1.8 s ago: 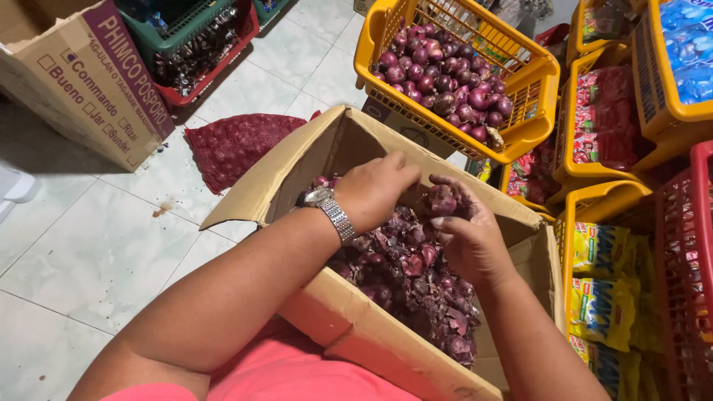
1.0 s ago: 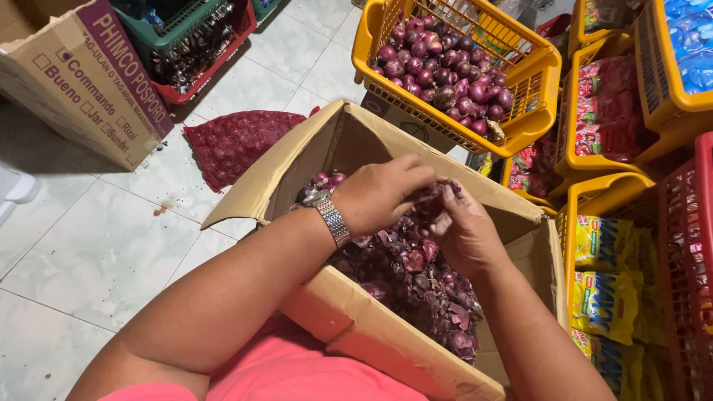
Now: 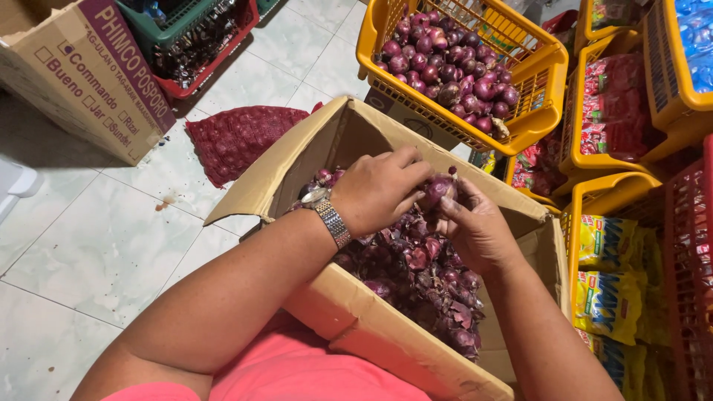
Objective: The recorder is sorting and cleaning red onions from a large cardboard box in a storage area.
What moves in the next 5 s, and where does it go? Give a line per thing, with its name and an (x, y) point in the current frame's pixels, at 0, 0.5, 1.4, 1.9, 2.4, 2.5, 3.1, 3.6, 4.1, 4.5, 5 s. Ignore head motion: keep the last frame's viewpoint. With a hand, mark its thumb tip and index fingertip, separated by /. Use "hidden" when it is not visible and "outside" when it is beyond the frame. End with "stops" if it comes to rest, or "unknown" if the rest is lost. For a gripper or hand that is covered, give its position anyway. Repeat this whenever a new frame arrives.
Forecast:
small red onion: (439, 190) (437, 198) (433, 235) (470, 197) (490, 181) (482, 183) (446, 195) (427, 196) (437, 186) (448, 186) (431, 199)
left hand: (418, 195)/(426, 173) (418, 193)/(421, 183) (401, 174)/(407, 165) (384, 159)/(384, 152) (379, 193)/(397, 184) (385, 199)/(401, 181) (410, 196)/(416, 187) (409, 191)/(412, 176) (410, 197)/(415, 185) (402, 208)/(415, 198) (415, 209)/(421, 183)
right hand: (440, 199)/(441, 179) (434, 209)/(441, 180) (465, 248)/(432, 184) (475, 216)/(478, 174) (535, 164)/(476, 173) (525, 166)/(467, 174) (468, 184)/(443, 173) (441, 190)/(434, 177) (445, 188)/(441, 168) (477, 169)/(449, 181) (454, 182)/(429, 189)

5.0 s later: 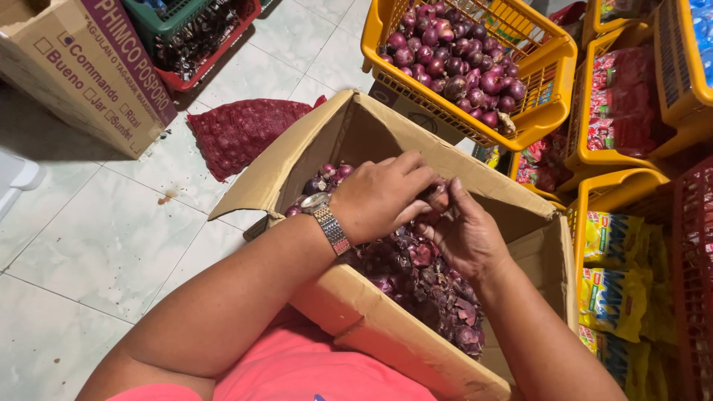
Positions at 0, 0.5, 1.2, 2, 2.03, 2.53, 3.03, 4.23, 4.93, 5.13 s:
small red onion: (438, 197) (441, 200) (436, 207) outside outside hidden hidden hidden hidden hidden
left hand: (422, 207)/(428, 181) (425, 201)/(429, 198) (398, 219)/(410, 225) (397, 235)/(398, 232) (396, 237)/(399, 232) (410, 243)/(411, 239) (433, 258)/(441, 234) (424, 174)/(428, 169) (420, 190)/(430, 186) (419, 188)/(429, 185)
right hand: (461, 180)/(436, 186) (445, 186)/(439, 185) (445, 186)/(436, 185) (620, 20)/outside (616, 28)/outside (387, 214)/(386, 191) (374, 230)/(376, 210) (418, 250)/(406, 228) (456, 246)/(449, 232) (430, 272)/(437, 245)

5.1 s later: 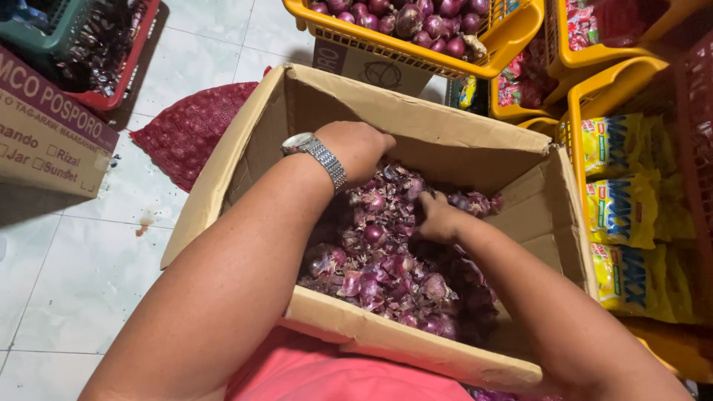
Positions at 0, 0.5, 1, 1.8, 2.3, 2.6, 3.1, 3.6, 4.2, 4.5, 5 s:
large red onion: hidden hidden hidden (429, 162) (438, 156) (447, 146) (446, 146) (444, 129) (445, 138) (451, 137) (443, 136)
left hand: (369, 160)/(382, 151) (368, 158)/(378, 152) (369, 166)/(380, 156) (377, 160)/(390, 144) (418, 150)/(426, 130) (430, 169)/(439, 121) (441, 177)/(453, 121) (437, 156)/(448, 109) (434, 165)/(445, 122) (435, 161)/(447, 121) (436, 156)/(440, 122)
right hand: (416, 233)/(418, 202) (421, 183)/(410, 165) (419, 223)/(422, 206) (437, 161)/(421, 154) (460, 126)/(431, 133) (467, 124)/(461, 118) (476, 143)/(490, 140) (465, 174)/(478, 145) (480, 143)/(477, 147) (493, 149)/(493, 142) (481, 133)/(478, 142)

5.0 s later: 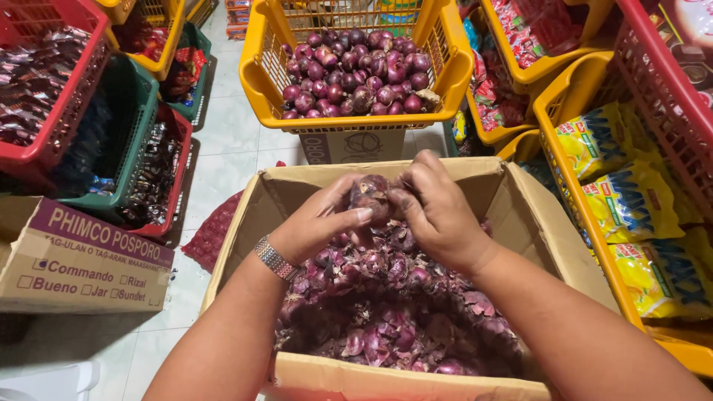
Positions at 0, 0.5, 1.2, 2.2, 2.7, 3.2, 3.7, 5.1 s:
large red onion: (370, 197) (377, 192) (395, 193) (399, 192) (391, 196) (388, 200) (385, 199) (397, 202)
left hand: (368, 215)/(376, 183) (379, 223)/(367, 171) (381, 216)/(381, 168) (370, 207)/(374, 193) (366, 203)/(368, 186) (366, 205)/(369, 192) (366, 205)/(367, 196) (376, 213)/(374, 188)
right hand: (392, 187)/(398, 194) (401, 186)/(399, 205) (412, 185)/(395, 165) (420, 178)/(402, 170) (405, 188)/(396, 171) (387, 200)/(393, 174) (385, 195)/(397, 172) (413, 176)/(395, 175)

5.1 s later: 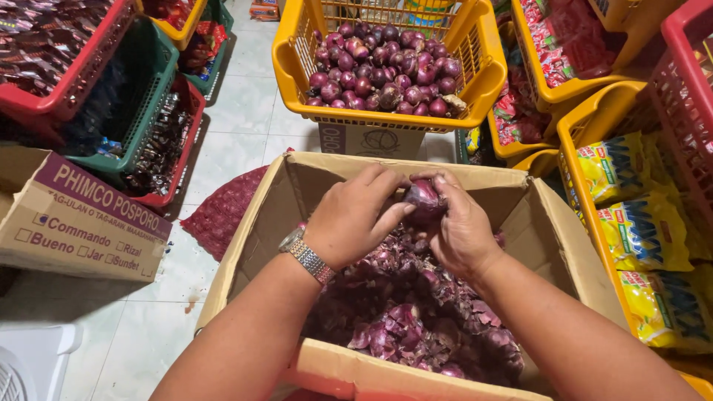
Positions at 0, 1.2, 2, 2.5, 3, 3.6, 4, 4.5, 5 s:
large red onion: (423, 200) (416, 202) (417, 201) (432, 196) (421, 204) (436, 192) (445, 182) (418, 195) (427, 209)
left hand: (403, 209)/(403, 184) (384, 209)/(395, 187) (408, 212)/(420, 176) (408, 209)/(417, 181) (400, 203)/(398, 193) (376, 202)/(377, 191) (374, 207)/(382, 194) (394, 214)/(393, 199) (402, 214)/(407, 184)
right hand: (441, 178)/(422, 174) (421, 183)/(404, 180) (403, 225)/(415, 178) (412, 221)/(421, 176) (405, 226)/(416, 178) (468, 201)/(436, 160) (476, 172)/(446, 163) (435, 171)/(414, 181) (440, 171)/(418, 190)

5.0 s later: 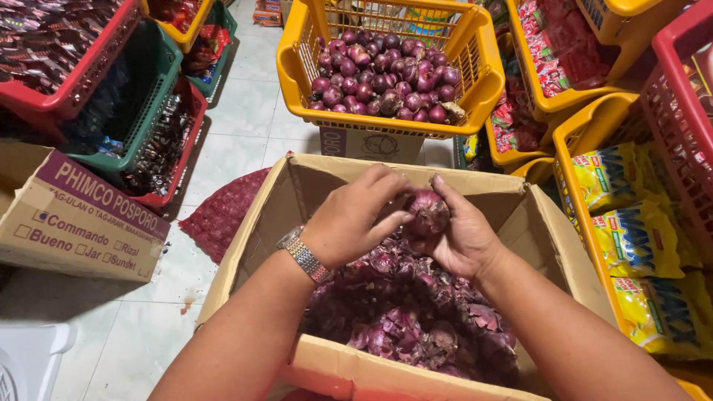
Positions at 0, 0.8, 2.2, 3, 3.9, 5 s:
large red onion: (427, 213) (418, 215) (415, 218) (424, 216) (417, 225) (435, 52)
left hand: (403, 217)/(408, 188) (399, 205)/(397, 199) (397, 209)/(394, 205) (395, 216)/(399, 199) (397, 223)/(395, 222) (376, 273)/(381, 268)
right hand: (440, 176)/(417, 194) (438, 177)/(407, 192) (423, 185)/(407, 198) (437, 175)/(414, 191) (417, 189)/(400, 205) (436, 37)/(449, 38)

